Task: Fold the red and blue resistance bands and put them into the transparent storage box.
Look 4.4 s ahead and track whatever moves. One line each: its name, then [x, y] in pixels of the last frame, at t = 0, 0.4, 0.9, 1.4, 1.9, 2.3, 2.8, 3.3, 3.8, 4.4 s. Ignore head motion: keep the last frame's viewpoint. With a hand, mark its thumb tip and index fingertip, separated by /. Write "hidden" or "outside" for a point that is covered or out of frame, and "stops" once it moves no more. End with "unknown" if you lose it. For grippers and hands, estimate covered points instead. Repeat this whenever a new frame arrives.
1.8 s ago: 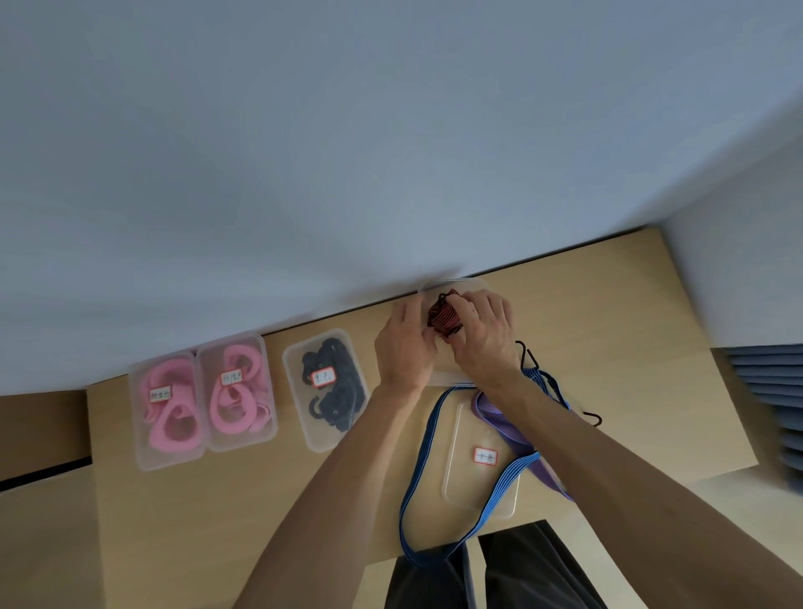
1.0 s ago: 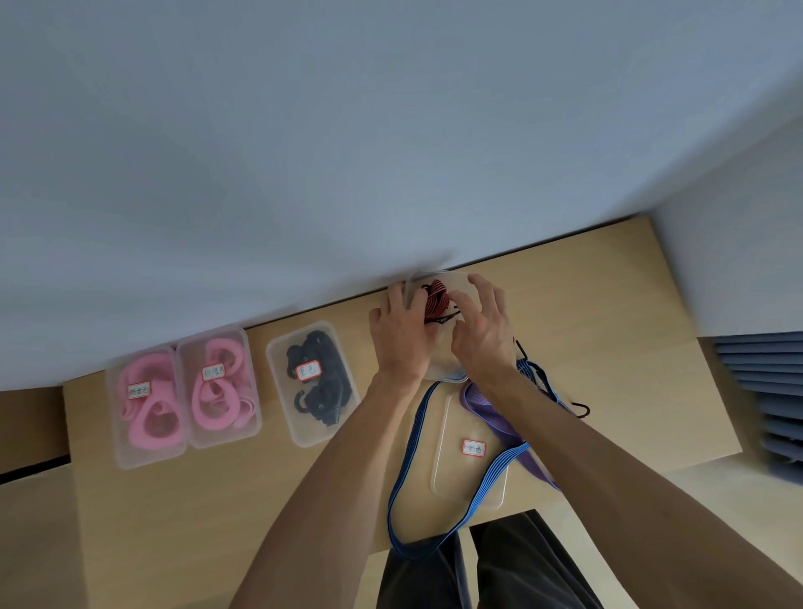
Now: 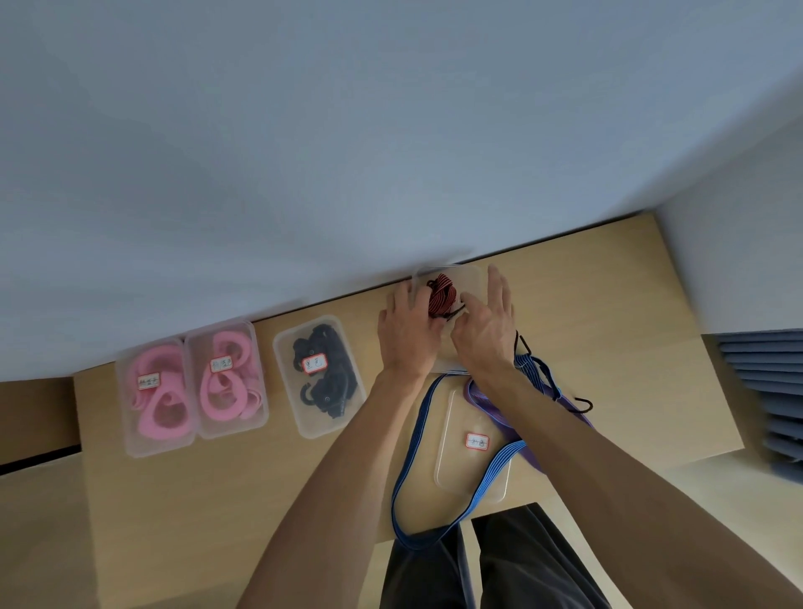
blue striped resistance band: [454, 471] [454, 471] [454, 471] [473, 413] [505, 405] [532, 446] [556, 481] [583, 543] outside outside
left hand: [438, 324]/[425, 297] [418, 335]/[418, 315] [453, 413]/[460, 424] [549, 442]/[535, 422] [568, 447]/[601, 457] [509, 401]/[498, 340] [515, 432]/[544, 441] [455, 480]/[465, 485] unknown
right hand: [477, 318]/[464, 310] [489, 329]/[480, 309] [530, 411]/[514, 397] [611, 442]/[597, 406] [586, 400]/[585, 376] [584, 418]/[563, 404] [625, 377]/[587, 363] [591, 547]/[564, 541] outside outside

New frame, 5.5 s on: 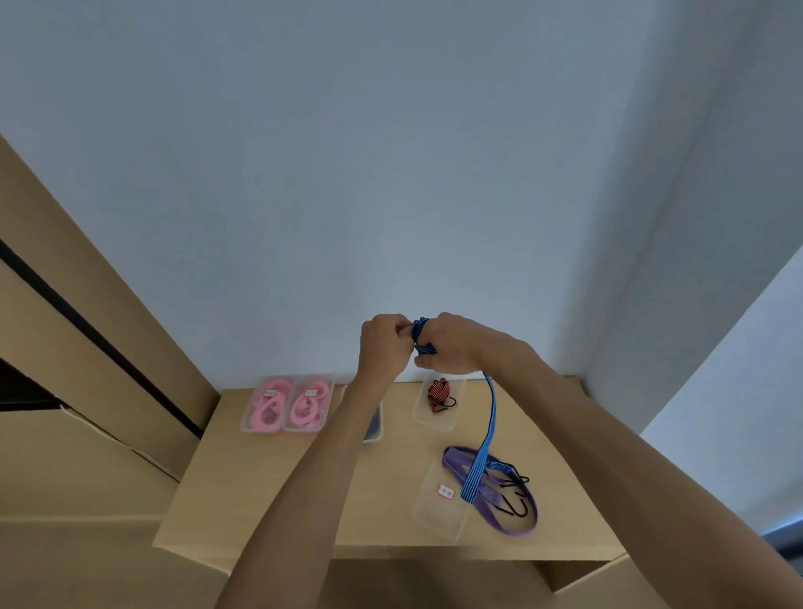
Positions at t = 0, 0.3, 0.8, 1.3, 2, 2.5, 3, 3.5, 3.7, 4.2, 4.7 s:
blue striped resistance band: [433, 345] [465, 352] [444, 318] [444, 339] [436, 310] [443, 342] [462, 351] [438, 335] [436, 344] [447, 346] [455, 334]
left hand: [403, 333]/[410, 341] [431, 344]/[444, 351] [420, 314]/[432, 318] [408, 340]/[411, 351] [409, 310]/[421, 316] [421, 338]/[426, 350] [438, 345]/[447, 357] [425, 338]/[430, 347] [415, 343]/[406, 338] [422, 338]/[435, 336] [435, 325]/[432, 316]
right hand: [421, 353]/[440, 354] [434, 323]/[442, 316] [452, 322]/[447, 336] [446, 320]/[445, 325] [447, 313]/[436, 342] [448, 352]/[464, 347] [453, 327]/[456, 329] [441, 351]/[440, 369] [442, 363]/[451, 376] [445, 324]/[445, 326] [454, 304]/[459, 324]

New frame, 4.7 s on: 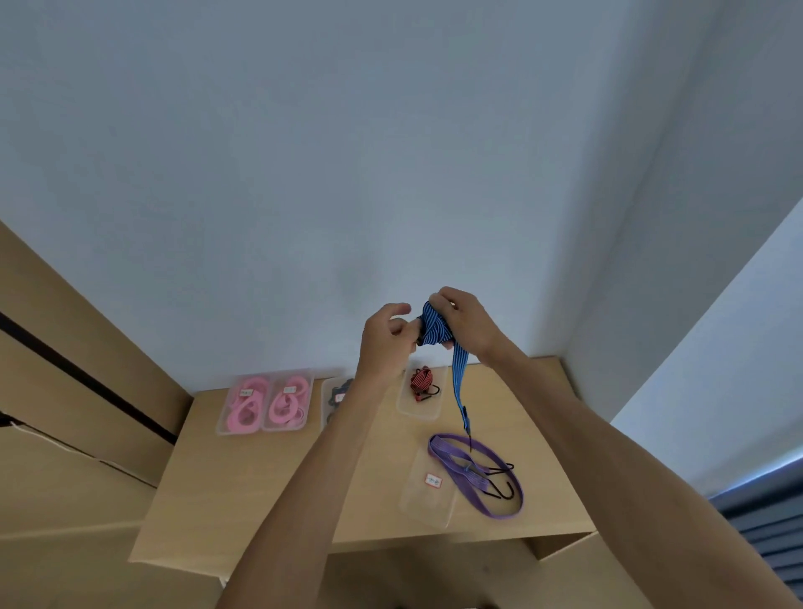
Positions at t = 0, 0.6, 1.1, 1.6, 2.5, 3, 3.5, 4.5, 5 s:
blue striped resistance band: [437, 328] [444, 325] [431, 285] [395, 301] [416, 305] [392, 308] [404, 324] [425, 358] [425, 324]
left hand: [415, 320]/[411, 310] [420, 330]/[419, 338] [413, 289]/[415, 302] [375, 305]/[374, 318] [398, 314]/[398, 326] [375, 317]/[375, 326] [385, 331]/[381, 339] [409, 356]/[409, 368] [414, 333]/[413, 338]
right hand: [434, 296]/[440, 317] [436, 292]/[434, 315] [414, 335]/[417, 352] [413, 310]/[427, 322] [418, 319]/[412, 328] [410, 344]/[413, 338] [416, 332]/[408, 319] [428, 339]/[418, 336] [433, 335]/[435, 339]

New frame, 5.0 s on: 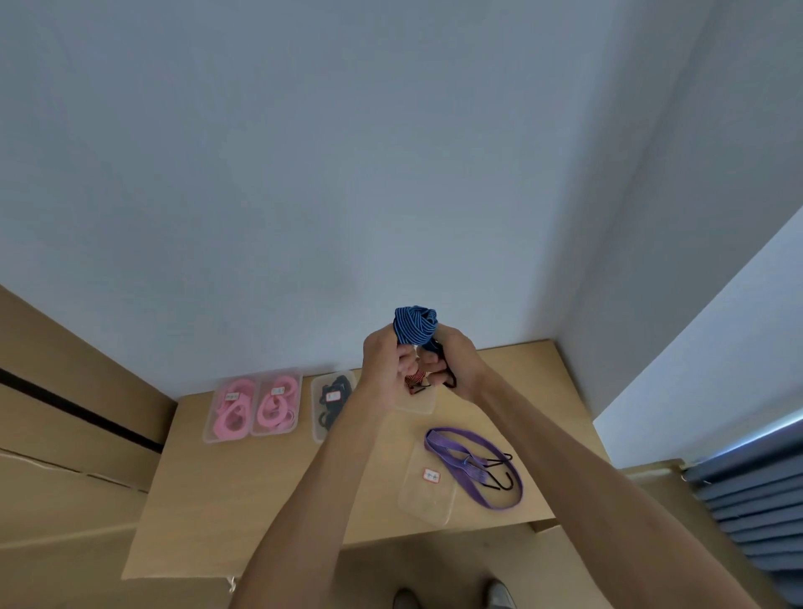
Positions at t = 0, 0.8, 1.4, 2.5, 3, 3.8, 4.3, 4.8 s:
blue striped resistance band: [415, 326] [389, 306] [389, 304] [380, 287] [384, 289] [382, 291] [385, 275] [387, 293]
left hand: [404, 336]/[403, 344] [369, 321]/[372, 328] [384, 320]/[378, 327] [368, 308]/[379, 313] [371, 310]/[382, 317] [367, 308]/[380, 314] [370, 296]/[385, 303] [374, 320]/[370, 289]
right hand: [424, 337]/[426, 343] [417, 341]/[398, 324] [412, 314]/[410, 327] [418, 286]/[415, 305] [420, 285]/[413, 304] [406, 285]/[397, 277] [385, 286]/[398, 258] [399, 302]/[409, 268]

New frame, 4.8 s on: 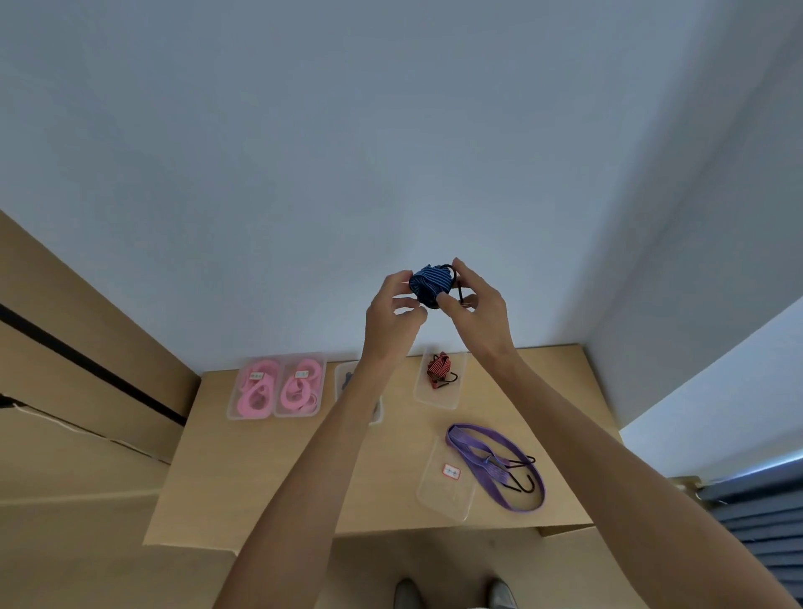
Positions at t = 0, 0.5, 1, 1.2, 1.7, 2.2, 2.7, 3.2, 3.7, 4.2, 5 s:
blue striped resistance band: [433, 284] [413, 317] [431, 361] [441, 370] [436, 383] [442, 384] [449, 377] [446, 380] [453, 375] [450, 370] [445, 375]
left hand: [417, 310]/[415, 279] [403, 330]/[394, 311] [419, 372]/[422, 356] [431, 378]/[430, 370] [425, 387]/[431, 389] [438, 393]/[430, 368] [446, 381]/[439, 373] [430, 374]/[436, 365] [432, 378]/[438, 364] [427, 369]/[432, 355] [418, 372]/[422, 360]
right hand: [445, 294]/[457, 260] [427, 320]/[441, 307] [450, 364]/[448, 357] [445, 374]/[447, 363] [443, 379]/[440, 370] [462, 396]/[452, 378] [459, 379]/[458, 363] [462, 376]/[461, 370] [452, 377]/[461, 363] [460, 375]/[459, 358] [445, 368]/[446, 363]

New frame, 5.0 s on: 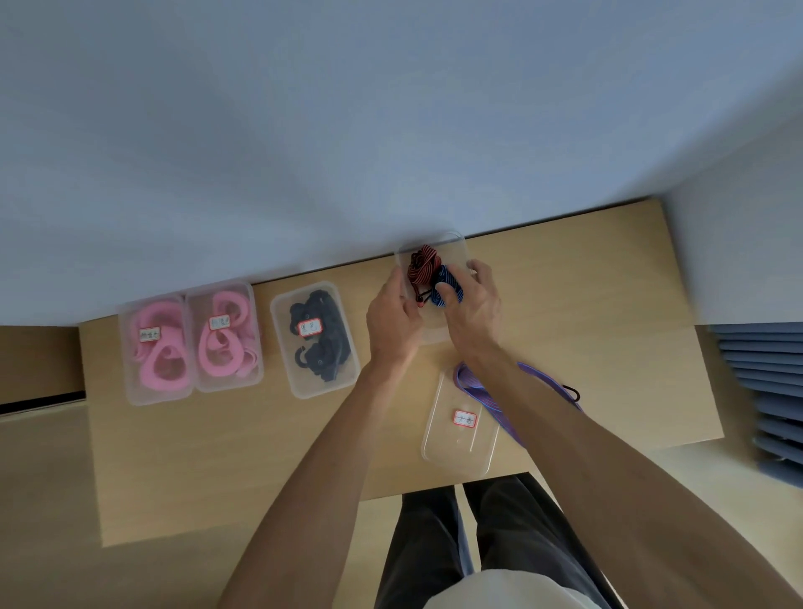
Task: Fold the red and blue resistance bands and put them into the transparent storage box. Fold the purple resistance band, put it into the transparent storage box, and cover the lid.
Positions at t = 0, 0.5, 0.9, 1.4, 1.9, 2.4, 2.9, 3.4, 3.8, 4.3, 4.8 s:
purple resistance band: [496, 402] [496, 402] [496, 402] [517, 400] [523, 415] [551, 444] [531, 398] [532, 432] [542, 458] [567, 454] [710, 547]
left hand: [403, 298]/[406, 274] [409, 321]/[406, 317] [472, 385]/[474, 391] [529, 418]/[534, 400] [530, 407]/[535, 403] [565, 390]/[558, 379] [449, 331]/[455, 334] [440, 356]/[465, 367] [465, 399]/[485, 433] [446, 413]/[467, 332] [484, 565]/outside
right hand: [445, 286]/[446, 273] [492, 321]/[489, 289] [541, 382]/[537, 352] [584, 412]/[579, 388] [586, 400]/[574, 389] [558, 371]/[565, 363] [509, 422]/[509, 403] [506, 421]/[559, 463] [511, 450]/[516, 488] [637, 501]/[650, 506] unknown

